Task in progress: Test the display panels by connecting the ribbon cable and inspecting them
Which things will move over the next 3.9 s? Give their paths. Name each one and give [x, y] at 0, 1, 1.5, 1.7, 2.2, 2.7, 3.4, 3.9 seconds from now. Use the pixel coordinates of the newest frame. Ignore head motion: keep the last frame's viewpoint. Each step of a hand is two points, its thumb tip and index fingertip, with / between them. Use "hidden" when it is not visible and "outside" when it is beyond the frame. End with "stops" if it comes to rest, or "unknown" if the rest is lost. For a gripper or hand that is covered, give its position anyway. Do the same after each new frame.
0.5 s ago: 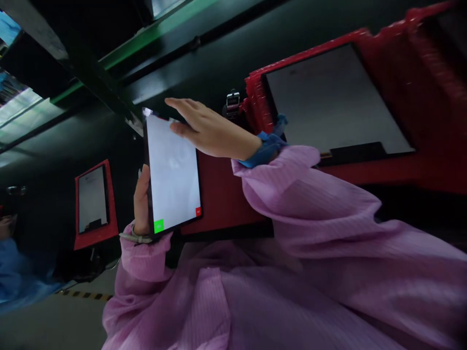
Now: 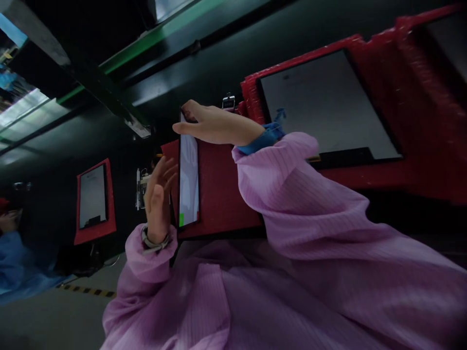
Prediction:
display panel: [188, 175] [191, 184] [219, 180] [212, 176] [204, 183] [203, 183] [196, 178] [195, 176]
ribbon cable: hidden [168, 192] [168, 192] [168, 192] [168, 192] [176, 176] hidden hidden
left hand: [158, 183]/[170, 167] [167, 202]/[169, 192] [184, 213]/[188, 201] [179, 210]/[180, 197] [167, 187]/[174, 183] [175, 169]/[185, 160] [173, 167]/[180, 152] [157, 159]/[166, 154]
right hand: [173, 127]/[178, 120] [180, 135]/[183, 123] [224, 129]/[219, 104] [226, 129]/[223, 101] [221, 145]/[220, 133] [217, 154]/[224, 147] [203, 140]/[205, 100] [205, 138]/[198, 100]

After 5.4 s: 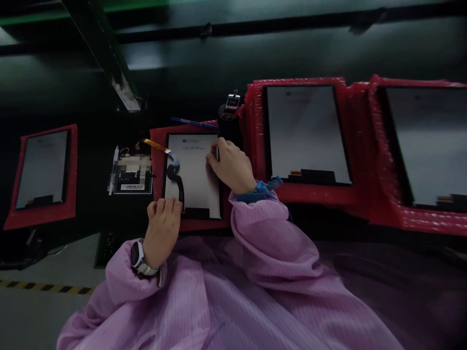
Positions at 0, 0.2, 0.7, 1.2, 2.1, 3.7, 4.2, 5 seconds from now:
display panel: [193, 175] [193, 175] [193, 175] [193, 175] [213, 172] hidden hidden [48, 165]
red bubble wrap sleeve: [193, 224] [193, 224] [193, 224] [193, 224] [166, 157] hidden hidden [54, 206]
display panel: [305, 134] [305, 134] [305, 134] [305, 134] [305, 134] [305, 134] [305, 134] [309, 148]
red bubble wrap sleeve: [315, 193] [315, 193] [315, 193] [315, 193] [315, 193] [315, 193] [315, 193] [321, 211]
ribbon cable: [172, 165] [167, 166] [167, 163] [160, 131] stops
left hand: [171, 213]/[181, 210] [172, 213]/[181, 210] [178, 197]/[175, 182] [174, 204]/[175, 190] [179, 219]/[130, 186] unknown
right hand: [211, 155]/[213, 150] [211, 155]/[212, 148] [208, 146]/[209, 134] [203, 136]/[209, 125] [267, 102]/[272, 110] [221, 104]/[228, 86] [204, 130]/[216, 100] [275, 206]/[264, 203]

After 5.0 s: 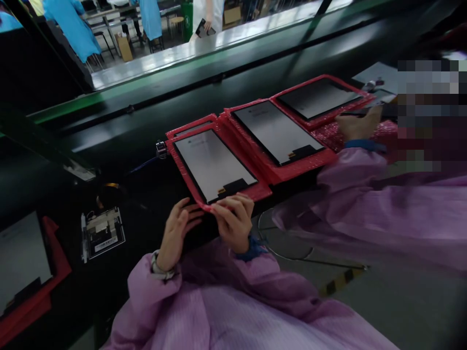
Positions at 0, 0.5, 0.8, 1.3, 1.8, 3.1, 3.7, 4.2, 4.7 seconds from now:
display panel: [213, 164] [173, 217] [178, 225] [187, 214] [187, 213] [163, 199] stops
red bubble wrap sleeve: [235, 199] [194, 266] [199, 274] [207, 269] [208, 272] [181, 251] stops
ribbon cable: [119, 189] [119, 189] [119, 189] [119, 189] [97, 190] [104, 204] stops
blue pen: [142, 165] [142, 165] [142, 165] [142, 165] [142, 165] [138, 173] [145, 185] [164, 205] [169, 214]
left hand: [185, 210]/[188, 201] [168, 247]/[166, 239] [155, 248]/[162, 258] [142, 210]/[146, 193] [127, 196]/[126, 190] [147, 209]/[149, 206] [144, 206]/[141, 195] [157, 219]/[163, 226] [163, 222]/[168, 232]
right hand: [214, 209]/[207, 210] [223, 231]/[225, 218] [209, 235]/[205, 228] [215, 231]/[220, 228] [215, 231]/[215, 226] [155, 173]/[144, 167] [135, 193]/[142, 190] [143, 212]/[151, 223] [151, 221]/[145, 229]

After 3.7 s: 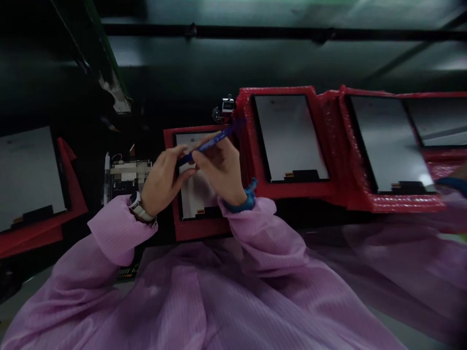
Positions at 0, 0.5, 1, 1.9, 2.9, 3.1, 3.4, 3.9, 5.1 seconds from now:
blue pen: [212, 143] [233, 181] [234, 194] [242, 207] [373, 165] [368, 160] [363, 157] [301, 200] [222, 184]
left hand: [193, 169]/[188, 152] [213, 192]/[206, 200] [218, 199]/[205, 206] [213, 182]/[191, 196] [202, 176]/[190, 191] [200, 176]/[189, 190] [200, 176]/[190, 190] [212, 201]/[212, 203] [200, 187]/[202, 153]
right hand: [194, 149]/[200, 147] [205, 180]/[200, 194] [215, 196]/[194, 198] [215, 197]/[226, 210] [324, 144]/[330, 163] [319, 144]/[327, 164] [315, 145]/[325, 162] [269, 199]/[261, 205] [191, 182]/[171, 166]

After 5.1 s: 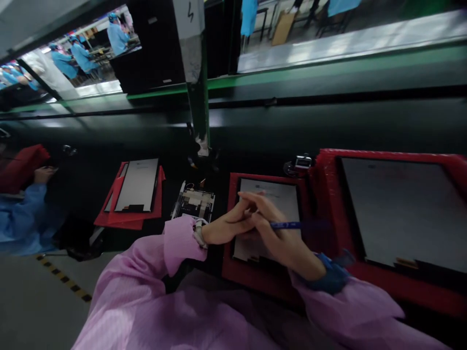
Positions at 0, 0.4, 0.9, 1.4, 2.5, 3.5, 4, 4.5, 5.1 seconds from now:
ribbon cable: [200, 175] [203, 174] [207, 173] [193, 158] [212, 184] [234, 175] [234, 177] [230, 176] [225, 193]
blue pen: [286, 226] [286, 189] hidden hidden [294, 192] stops
left hand: [262, 221]/[270, 194] [218, 187]/[212, 173] [203, 186]/[204, 165] [210, 164]/[182, 143] [227, 183]/[234, 174] [212, 186]/[221, 186] [264, 286]/[258, 239] [246, 260]/[242, 231] [242, 257]/[239, 235]
right hand: [253, 215]/[238, 197] [281, 193]/[287, 183] [278, 195]/[283, 174] [264, 197]/[268, 178] [264, 195]/[263, 178] [246, 189]/[246, 201] [247, 192]/[244, 193] [242, 195]/[241, 197] [245, 210]/[243, 213]

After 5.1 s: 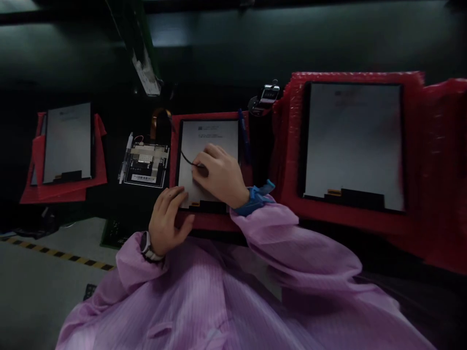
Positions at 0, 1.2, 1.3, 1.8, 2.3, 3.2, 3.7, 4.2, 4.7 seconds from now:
ribbon cable: [179, 148] [173, 154] [173, 155] [182, 155] [186, 156] [191, 158] [193, 158] [190, 160] [190, 161]
left hand: [190, 214]/[187, 193] [169, 173]/[181, 166] [172, 177]/[181, 170] [195, 213]/[200, 203] [197, 211]/[199, 204] [193, 210]/[195, 210] stops
right hand: [195, 165]/[194, 168] [181, 182]/[187, 168] [184, 182]/[188, 167] [188, 187]/[198, 186] [192, 186]/[200, 186] [197, 190]/[207, 192] stops

